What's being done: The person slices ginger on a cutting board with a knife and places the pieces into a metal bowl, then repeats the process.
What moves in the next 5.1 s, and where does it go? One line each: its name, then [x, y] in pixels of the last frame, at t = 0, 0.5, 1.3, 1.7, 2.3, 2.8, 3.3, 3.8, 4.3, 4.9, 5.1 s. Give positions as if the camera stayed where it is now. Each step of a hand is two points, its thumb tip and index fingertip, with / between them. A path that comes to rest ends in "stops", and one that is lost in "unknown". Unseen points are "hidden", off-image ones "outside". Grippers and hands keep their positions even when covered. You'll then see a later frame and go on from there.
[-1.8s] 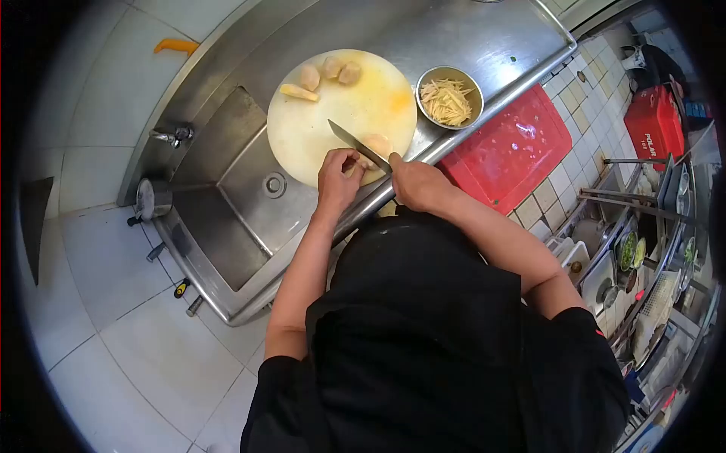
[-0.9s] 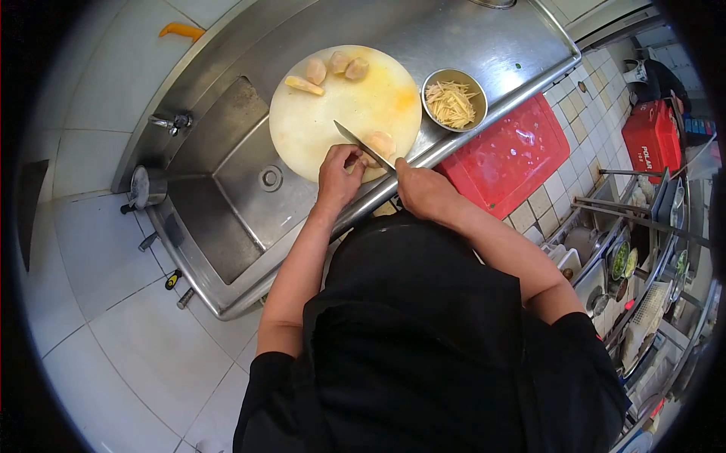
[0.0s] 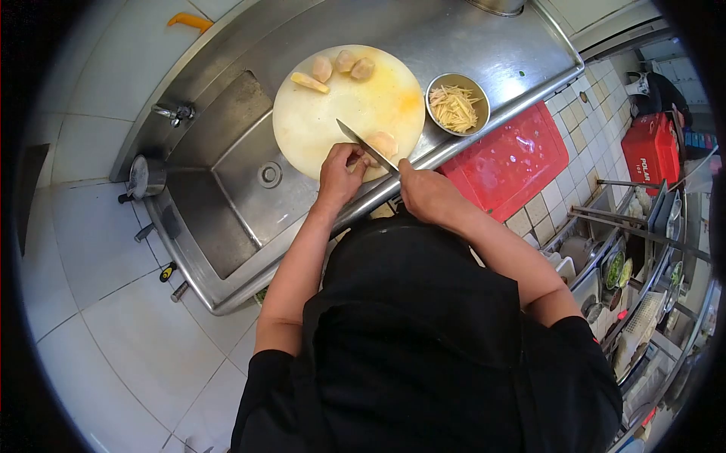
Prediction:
right hand: [411, 183]/[411, 175] [413, 185]/[415, 178] [409, 181]/[411, 174] [410, 182]/[413, 176] [399, 178]/[399, 170] [402, 172]/[406, 164] [409, 184]/[412, 178] [411, 185]/[413, 179] [393, 174]/[398, 168] [407, 180]/[410, 175] [407, 180]/[409, 174]

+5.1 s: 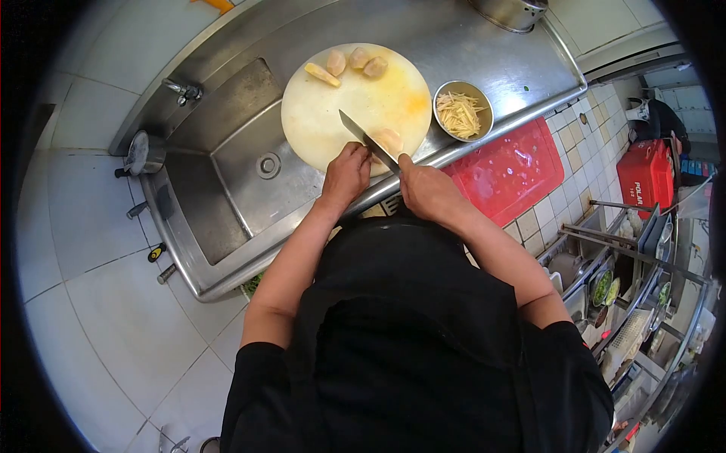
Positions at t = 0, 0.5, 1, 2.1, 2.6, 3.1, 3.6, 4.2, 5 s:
steel cleaver with wooden handle: [375, 148] [372, 143] [376, 148] [375, 149] [371, 141] [373, 146] [362, 137] stops
right hand: [410, 177]/[412, 173] [401, 170]/[404, 164] [409, 179]/[412, 174] [407, 178]/[410, 173] [400, 170]/[404, 163] [402, 174]/[407, 169] [389, 165]/[394, 159] stops

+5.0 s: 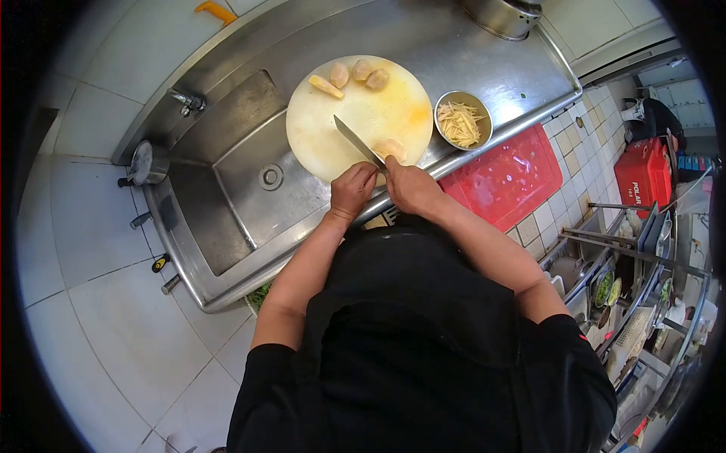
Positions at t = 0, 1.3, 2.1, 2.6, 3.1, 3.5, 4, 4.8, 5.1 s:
steel cleaver with wooden handle: [364, 147] [377, 159] [371, 153] [401, 144] [429, 137] [397, 125] stops
left hand: [376, 172]/[377, 169] [376, 171]/[375, 167] [376, 170]/[376, 165] [377, 170]/[376, 162] [377, 171]/[376, 155] [377, 170]/[375, 156] [375, 172]/[372, 157] [375, 169]/[375, 149] [375, 168]/[377, 152]
right hand: [392, 177]/[395, 171] [409, 187]/[411, 182] [398, 178]/[402, 172] [428, 172]/[432, 163] [450, 172]/[453, 159] [417, 158]/[416, 145] [394, 181]/[403, 179] [395, 158]/[396, 155] [396, 163]/[395, 156]

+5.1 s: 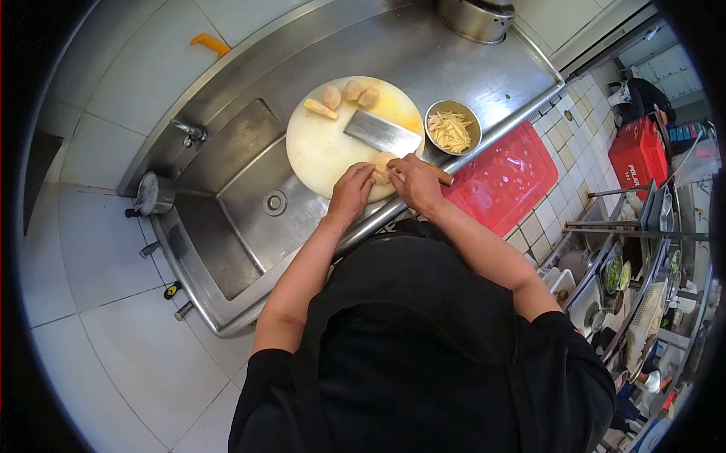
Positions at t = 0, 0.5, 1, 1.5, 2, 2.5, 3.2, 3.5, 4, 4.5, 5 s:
steel cleaver with wooden handle: [391, 138] [391, 138] [391, 138] [391, 138] [391, 138] [392, 138] [414, 139] [403, 128] [403, 126] [402, 128] [416, 139]
left hand: [374, 182]/[374, 166] [388, 186]/[376, 155] [389, 187]/[377, 159] [388, 188]/[374, 163] [387, 187]/[371, 163] [388, 186]/[378, 155] [404, 176]/[380, 148] [402, 176]/[382, 146] [398, 180]/[381, 147] [398, 176]/[382, 152] [399, 177]/[385, 153]
right hand: [394, 175]/[392, 169] [401, 173]/[401, 169] [397, 178]/[399, 175] [398, 175]/[400, 173] [394, 172]/[396, 171] [413, 162]/[415, 155] [443, 175]/[446, 158] [423, 162]/[420, 153] [401, 158]/[401, 161] [419, 157]/[423, 145] [435, 177]/[438, 165]

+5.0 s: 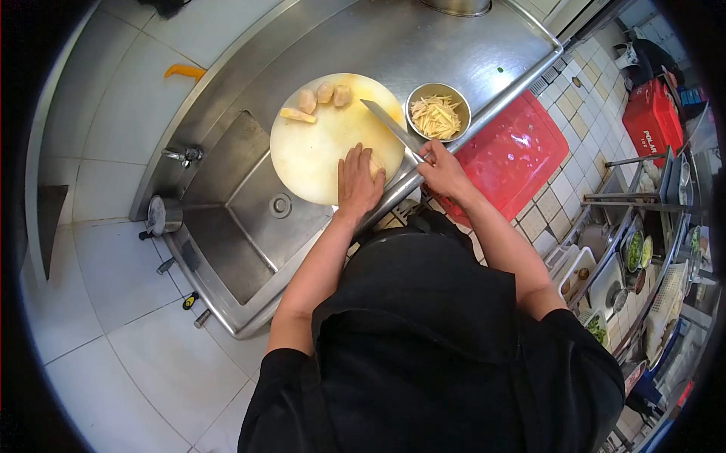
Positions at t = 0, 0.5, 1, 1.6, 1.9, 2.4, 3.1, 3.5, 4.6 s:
steel cleaver with wooden handle: [398, 130] [412, 156] [415, 161] [421, 164] [422, 161] [421, 161] [416, 158] [382, 149] [389, 163]
left hand: [385, 172]/[368, 150] [385, 166]/[364, 148] [383, 163]/[363, 141] [369, 161]/[335, 132] [368, 193]/[339, 153] [368, 186]/[336, 151] [360, 180]/[357, 165] [365, 171]/[366, 160] [366, 171]/[365, 163]
right hand: [420, 169]/[424, 155] [438, 195]/[436, 183] [444, 195]/[438, 188] [448, 193]/[441, 186] [449, 192]/[441, 186] [447, 195]/[438, 187] [441, 189]/[443, 184] [414, 171]/[419, 165] [428, 191]/[427, 181]

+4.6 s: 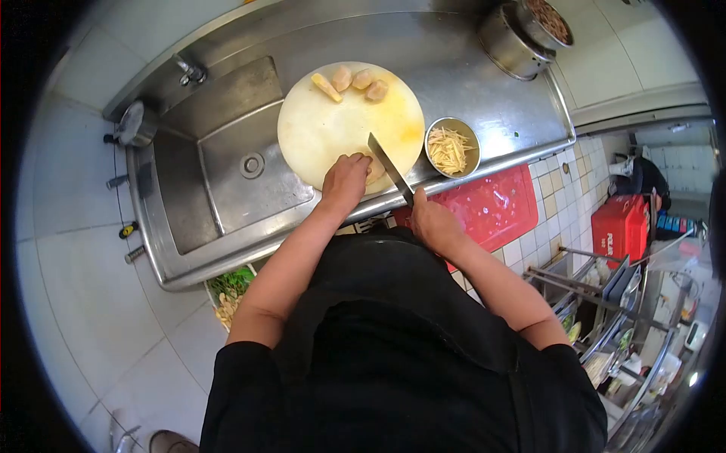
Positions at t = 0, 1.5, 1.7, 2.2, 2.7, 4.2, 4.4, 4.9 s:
steel cleaver with wooden handle: [394, 173] [380, 152] [386, 163] [387, 169] [384, 163] [379, 164] [372, 147] [379, 161]
right hand: [421, 214]/[422, 205] [408, 187]/[410, 178] [412, 194]/[414, 186] [414, 202]/[414, 195] [411, 198]/[414, 191] [402, 199]/[404, 192] [397, 180]/[399, 172] [400, 194]/[402, 187]

